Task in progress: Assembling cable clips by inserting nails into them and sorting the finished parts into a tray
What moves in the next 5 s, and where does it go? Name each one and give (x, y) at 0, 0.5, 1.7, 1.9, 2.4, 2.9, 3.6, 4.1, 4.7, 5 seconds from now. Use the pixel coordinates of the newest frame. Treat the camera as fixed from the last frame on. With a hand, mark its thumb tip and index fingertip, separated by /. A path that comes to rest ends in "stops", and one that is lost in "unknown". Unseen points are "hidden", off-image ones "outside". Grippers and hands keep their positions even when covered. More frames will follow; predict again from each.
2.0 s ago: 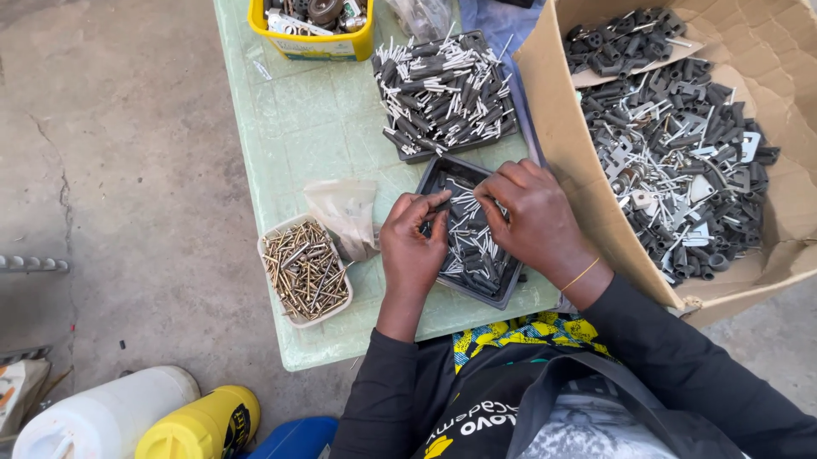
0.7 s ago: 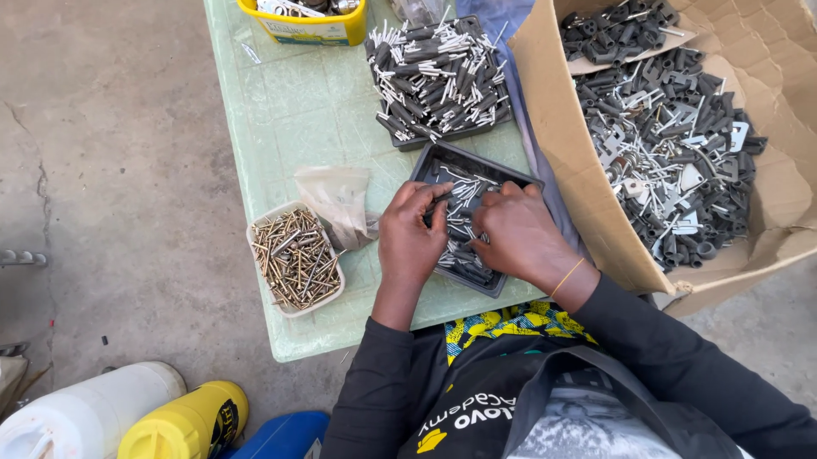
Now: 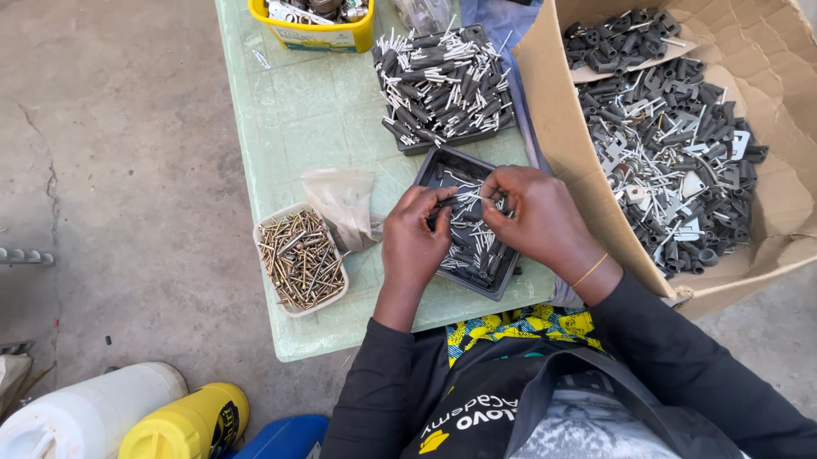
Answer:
right hand: (484, 208)/(488, 199) (478, 199)/(479, 196) (471, 211)/(472, 199) (473, 194)/(469, 183) (475, 199)/(468, 195) (475, 199)/(466, 185) (488, 229)/(495, 214) (491, 218)/(489, 207) (493, 226)/(487, 227) (497, 208)/(491, 200)

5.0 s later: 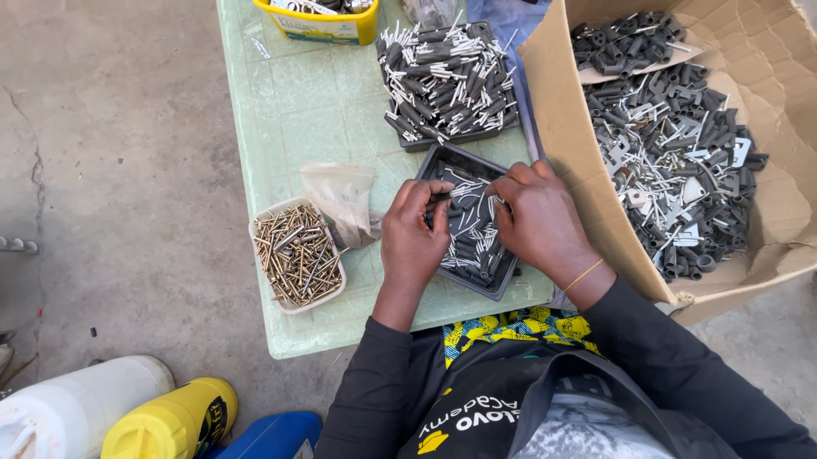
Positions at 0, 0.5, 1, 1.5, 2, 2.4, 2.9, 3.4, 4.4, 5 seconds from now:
thin silver nail: hidden hidden hidden hidden hidden hidden (485, 178) (473, 175) (460, 189) (461, 192)
right hand: (499, 207)/(493, 199) (500, 198)/(494, 187) (504, 207)/(497, 190) (486, 208)/(485, 195) (488, 199)/(487, 195) (484, 203)/(486, 198) (487, 178)/(490, 178) (476, 177)/(482, 162) (468, 185)/(471, 173) (467, 188)/(471, 180)

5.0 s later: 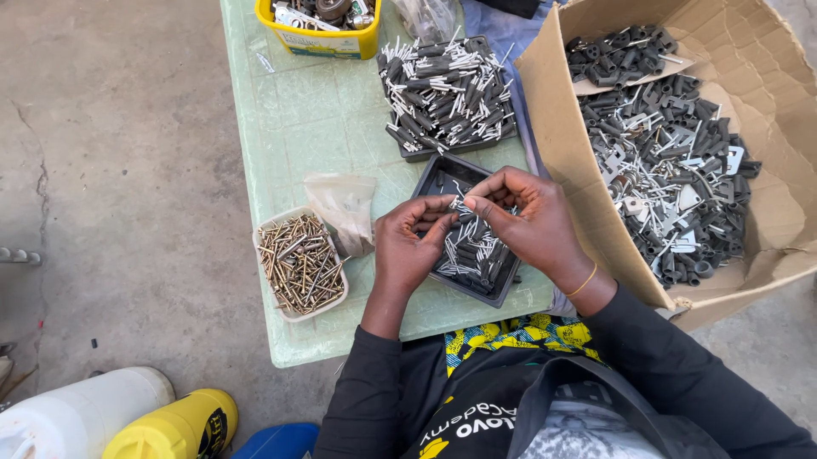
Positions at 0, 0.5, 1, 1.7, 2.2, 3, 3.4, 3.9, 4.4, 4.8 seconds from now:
black plastic clip sleeve: (451, 210) (450, 210) (452, 209) (384, 55) hidden hidden hidden hidden hidden hidden
black plastic clip sleeve: hidden hidden hidden hidden hidden hidden (617, 116) (645, 104) (651, 102) (639, 90)
left hand: (456, 215)/(452, 196) (454, 214)/(451, 194) (454, 214)/(454, 191) (394, 57)/(385, 39) (446, 65)/(441, 49) (606, 109)/(610, 98) (615, 116)/(622, 116) (637, 119)/(644, 107) (649, 114)/(661, 103) (636, 103)/(649, 92)
right hand: (466, 198)/(470, 190) (467, 197)/(464, 195) (473, 218)/(472, 187) (585, 219)/(579, 186) (749, 156)/(765, 136) (640, 138)/(652, 117) (682, 117)/(692, 111) (691, 116)/(695, 104) (686, 115)/(686, 104) (682, 124)/(683, 118)

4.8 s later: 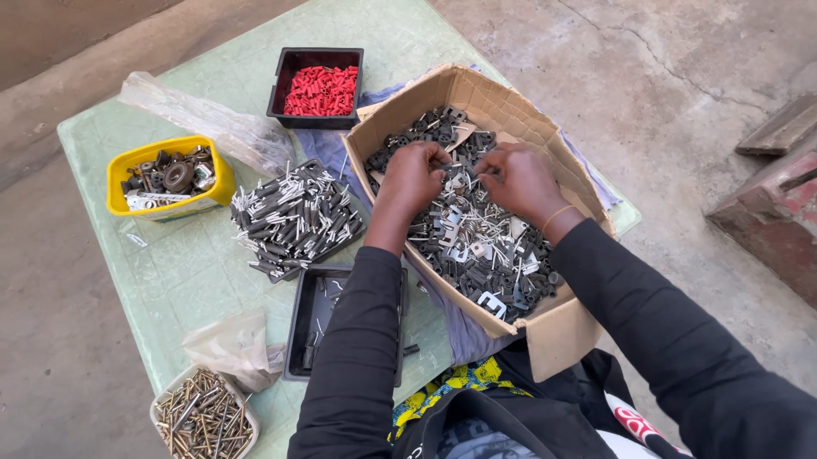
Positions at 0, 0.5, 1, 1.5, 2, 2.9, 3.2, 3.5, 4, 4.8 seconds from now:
right hand: (481, 180)/(480, 175) (467, 189)/(479, 183) (480, 169)/(475, 162) (469, 174)/(471, 171) (487, 178)/(486, 173) (476, 168)/(477, 164) (472, 168)/(475, 165) (469, 171)/(472, 170) (477, 192)/(480, 190) (475, 202)/(482, 200)

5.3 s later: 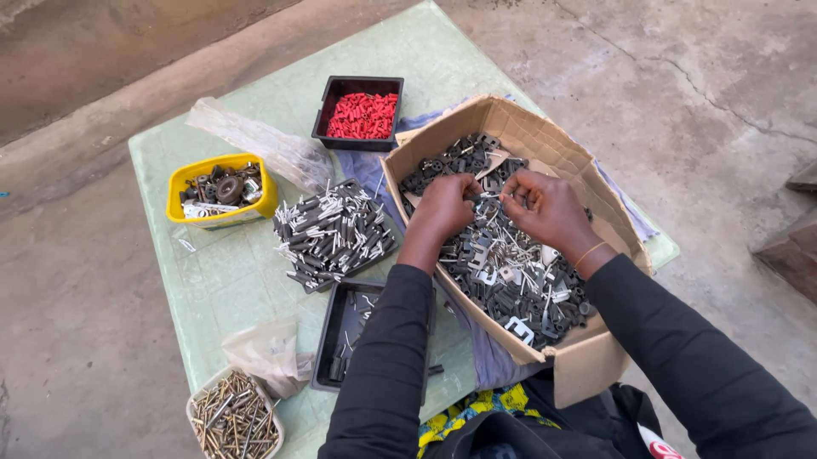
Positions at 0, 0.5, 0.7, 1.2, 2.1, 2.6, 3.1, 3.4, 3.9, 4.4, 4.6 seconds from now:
right hand: (508, 201)/(506, 194) (505, 204)/(500, 199) (515, 214)/(512, 209) (513, 222)/(517, 218) (504, 207)/(500, 203) (504, 204)/(503, 199) (502, 205)/(497, 203) (506, 208)/(495, 197) (500, 196)/(507, 185) (497, 194)/(502, 185) (495, 196)/(499, 188)

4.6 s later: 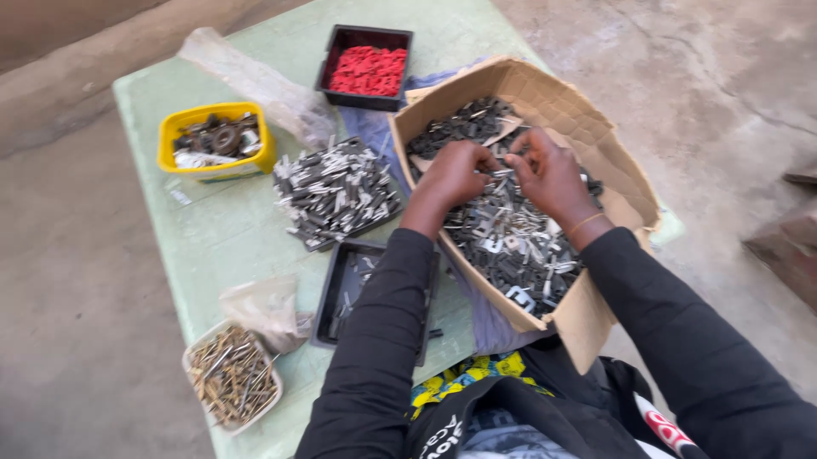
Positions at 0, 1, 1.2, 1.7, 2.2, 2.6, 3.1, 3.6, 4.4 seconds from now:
black plastic clip sleeve: (488, 168) (489, 171) (490, 174) (489, 177) (296, 126) (283, 172) hidden hidden hidden
left hand: (492, 180)/(496, 170) (485, 179)/(497, 168) (488, 183)/(497, 169) (487, 188)/(497, 181) (312, 127)/(302, 115) (293, 170)/(288, 166) (329, 262)/(327, 250) (352, 294)/(358, 272) (338, 284)/(334, 264)
right hand: (509, 158)/(514, 150) (511, 171)/(499, 166) (511, 174)/(507, 180) (502, 180)/(530, 197) (513, 173)/(511, 163) (514, 178)/(510, 165) (480, 151)/(479, 140) (383, 137)/(388, 142) (352, 121)/(351, 119)

